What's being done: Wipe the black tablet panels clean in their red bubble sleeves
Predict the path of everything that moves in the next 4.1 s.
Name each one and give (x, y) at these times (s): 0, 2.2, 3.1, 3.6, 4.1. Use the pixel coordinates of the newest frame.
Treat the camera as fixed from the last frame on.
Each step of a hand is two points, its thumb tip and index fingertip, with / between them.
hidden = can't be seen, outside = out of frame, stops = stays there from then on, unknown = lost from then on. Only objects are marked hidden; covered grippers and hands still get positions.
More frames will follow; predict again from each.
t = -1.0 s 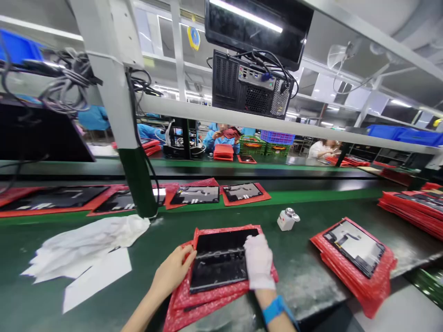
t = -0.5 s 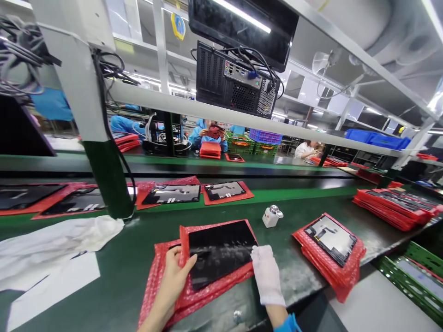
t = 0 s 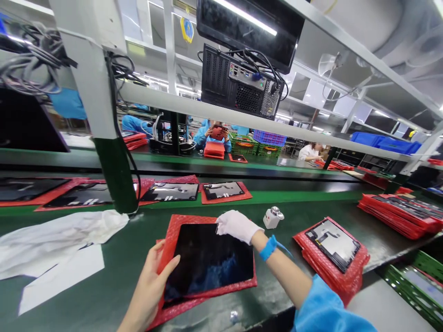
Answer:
black tablet panel in red bubble sleeve: (210, 259) (206, 268) (247, 189) (242, 191) (242, 191)
black tablet panel in red bubble sleeve: hidden hidden (226, 234) (204, 260) (203, 262)
small white wiping cloth: (221, 224) (241, 261) (275, 209) (275, 209) (201, 235)
left hand: (178, 251)/(171, 239) (186, 253)/(183, 241) (237, 177)/(235, 177) (158, 250)/(141, 257) (169, 251)/(162, 258)
right hand: (221, 228)/(218, 229) (237, 261)/(231, 267) (272, 210)/(271, 208) (276, 208)/(276, 212) (206, 234)/(201, 239)

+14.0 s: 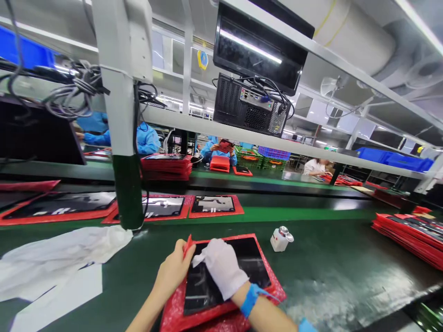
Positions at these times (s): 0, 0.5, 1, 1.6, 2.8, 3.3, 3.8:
black tablet panel in red bubble sleeve: (223, 274) (222, 273) (225, 275) (215, 265) (216, 281) (239, 204) (236, 203)
black tablet panel in red bubble sleeve: hidden hidden hidden hidden hidden (223, 254) (219, 275)
small white wiping cloth: (199, 258) (253, 259) (228, 232) (225, 280) (227, 275) (225, 267) (224, 261)
left hand: (191, 245)/(186, 253) (195, 247)/(189, 242) (202, 240)/(195, 233) (193, 246)/(198, 252) (196, 257)/(192, 245) (223, 188)/(223, 189) (194, 222)/(186, 225)
right hand: (210, 250)/(213, 253) (246, 266)/(244, 275) (226, 236)/(229, 241) (230, 269)/(223, 269) (230, 274)/(217, 277) unknown

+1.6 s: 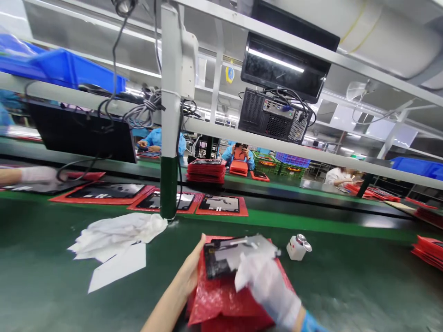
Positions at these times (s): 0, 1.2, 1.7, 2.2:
black tablet panel in red bubble sleeve: (235, 257) (235, 274) (257, 207) (253, 206)
black tablet panel in red bubble sleeve: hidden hidden (239, 253) (235, 272)
small white wiping cloth: (243, 274) (244, 272) (242, 265) (241, 259)
left hand: (215, 239)/(219, 245) (218, 249)/(214, 239) (242, 190)/(242, 191) (216, 219)/(209, 220)
right hand: (248, 264)/(242, 264) (247, 271)/(234, 272) unknown

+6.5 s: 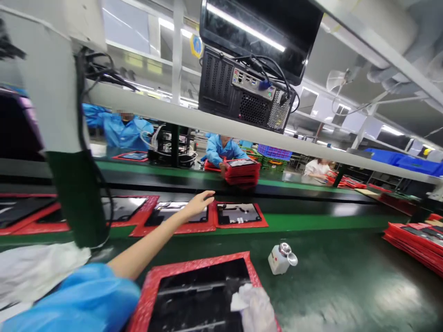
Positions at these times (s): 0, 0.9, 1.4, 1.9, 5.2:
black tablet panel in red bubble sleeve: (201, 297) (201, 323) (197, 315) (201, 320) (242, 207)
small white wiping cloth: (240, 299) (215, 324) (215, 327) (227, 269) hidden
left hand: (215, 198)/(214, 196) (152, 329)/outside (152, 329)/(148, 284) (145, 328)/(155, 296) (229, 196)/(228, 194)
right hand: (229, 312)/(231, 296) (225, 329)/(224, 313) (224, 319)/(220, 312) (226, 262)/(233, 267) unknown

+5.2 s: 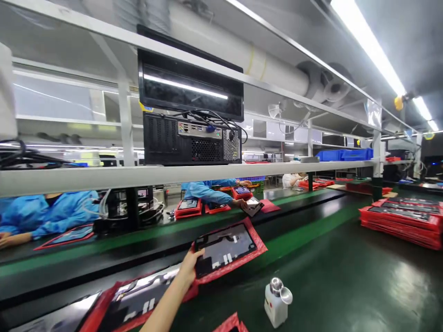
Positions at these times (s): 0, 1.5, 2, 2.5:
black tablet panel in red bubble sleeve: (225, 249) (183, 310) stops
black tablet panel in red bubble sleeve: (232, 326) outside outside outside

